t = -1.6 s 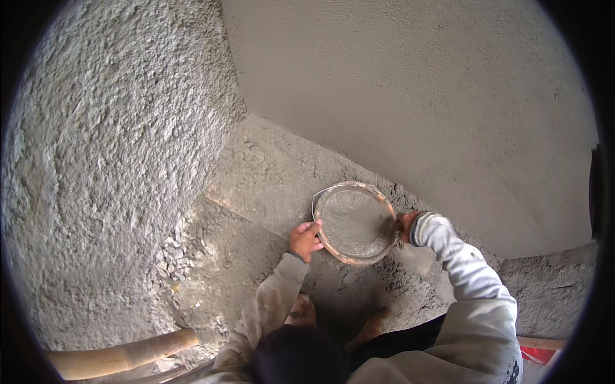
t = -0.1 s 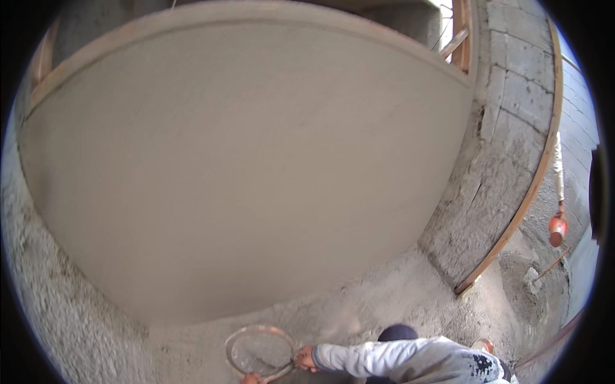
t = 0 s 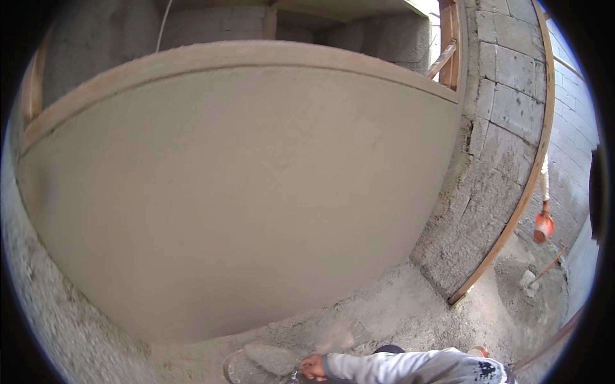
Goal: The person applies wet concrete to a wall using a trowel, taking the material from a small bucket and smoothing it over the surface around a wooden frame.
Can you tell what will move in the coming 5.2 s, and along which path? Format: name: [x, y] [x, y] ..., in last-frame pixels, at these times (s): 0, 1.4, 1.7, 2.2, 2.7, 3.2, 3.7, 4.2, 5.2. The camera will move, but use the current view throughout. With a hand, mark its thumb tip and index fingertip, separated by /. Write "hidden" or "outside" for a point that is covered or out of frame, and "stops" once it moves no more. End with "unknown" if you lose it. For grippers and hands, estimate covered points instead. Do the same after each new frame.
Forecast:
small round mortar bucket: [259, 369] [131, 361] hidden outside hidden hidden hidden hidden hidden
wooden-handled metal trowel: [277, 361] hidden outside outside hidden hidden hidden hidden hidden
left hand: [258, 375]/[255, 372] outside unknown

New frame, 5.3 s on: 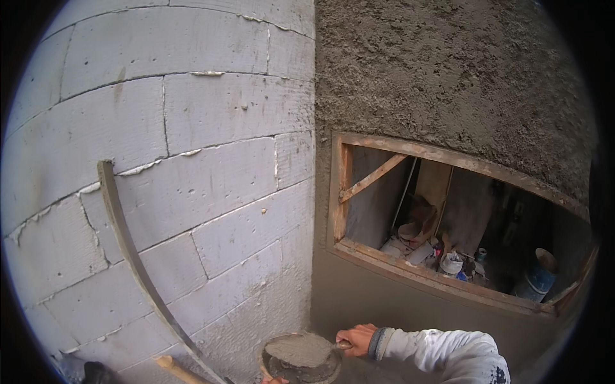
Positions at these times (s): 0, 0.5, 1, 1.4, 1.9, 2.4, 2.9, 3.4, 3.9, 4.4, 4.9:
small round mortar bucket: [301, 363] [297, 366] [293, 369] [300, 365] [264, 349] [282, 372] [297, 361] [266, 341] [273, 364] [303, 352] [292, 355]
wooden-handled metal trowel: [305, 349] [304, 70] [317, 356] [305, 354] [233, 74] [311, 334] [306, 359] [215, 74] [326, 237] [312, 360] [248, 266]
left hand: [282, 379]/[278, 372] [263, 380]/[257, 373] outside/[273, 383] [282, 383]/[280, 377] [267, 383]/[266, 383] outside [283, 379]/[279, 372] [264, 376]/[266, 378] [267, 382]/[261, 376] [289, 372]/[286, 368] [283, 379]/[279, 375]
right hand: [346, 351]/[340, 341] [340, 102]/[336, 103] [345, 364]/[341, 358] [344, 357]/[342, 349] [288, 94]/[288, 97] [355, 330]/[350, 321] [342, 356]/[339, 349] [281, 93]/[275, 94] [368, 255]/[365, 245] [342, 363]/[340, 356] [315, 243]/[311, 232]

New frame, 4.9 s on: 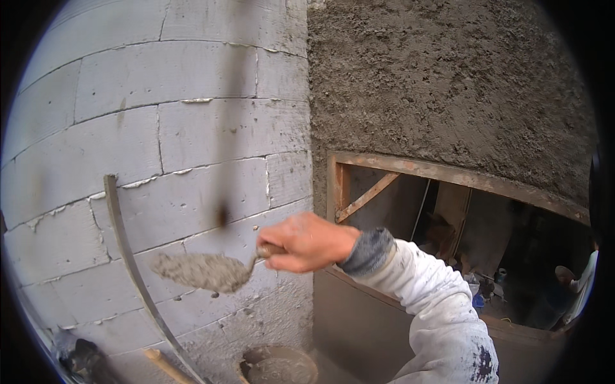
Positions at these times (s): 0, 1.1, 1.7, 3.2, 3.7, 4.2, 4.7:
small round mortar bucket: [278, 368] outside outside outside outside outside outside
wooden-handled metal trowel: [210, 272] outside [207, 311] [213, 358] [439, 253] outside [275, 374]
right hand: [276, 260]/[274, 249] outside [292, 307]/[292, 296] [293, 374]/[293, 360] [465, 307]/[467, 294] outside outside/[358, 368]

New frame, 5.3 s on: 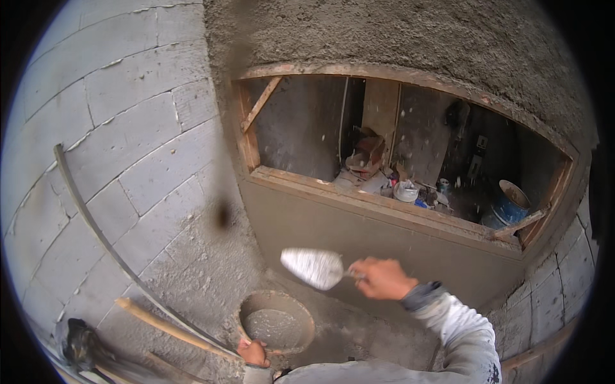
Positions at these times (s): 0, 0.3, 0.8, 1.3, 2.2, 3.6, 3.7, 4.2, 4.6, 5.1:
small round mortar bucket: [275, 323] [299, 310] [294, 313] [275, 321] [272, 321] [250, 327] [251, 326] [265, 312] [251, 306] [240, 323]
wooden-handled metal trowel: [317, 269] [306, 317] [257, 246] [421, 155] [284, 323] [265, 313] [265, 313] [271, 304] [140, 187] [240, 148]
left hand: [260, 343]/[254, 335] [279, 330]/[274, 322] [273, 333]/[268, 324] [259, 338]/[253, 328] [251, 333]/[248, 319] [237, 348]/[228, 352] [237, 346]/[228, 350] [250, 331]/[247, 333] [240, 326]/[230, 328] [226, 339]/[217, 338]
right hand: [367, 279]/[364, 268] [339, 322]/[336, 317] [337, 245]/[330, 224] [449, 209]/[450, 196] [297, 347]/[300, 349] [299, 309]/[293, 303] [297, 317]/[293, 312] [305, 311]/[304, 305] [198, 179]/[188, 164] [284, 174]/[280, 157]

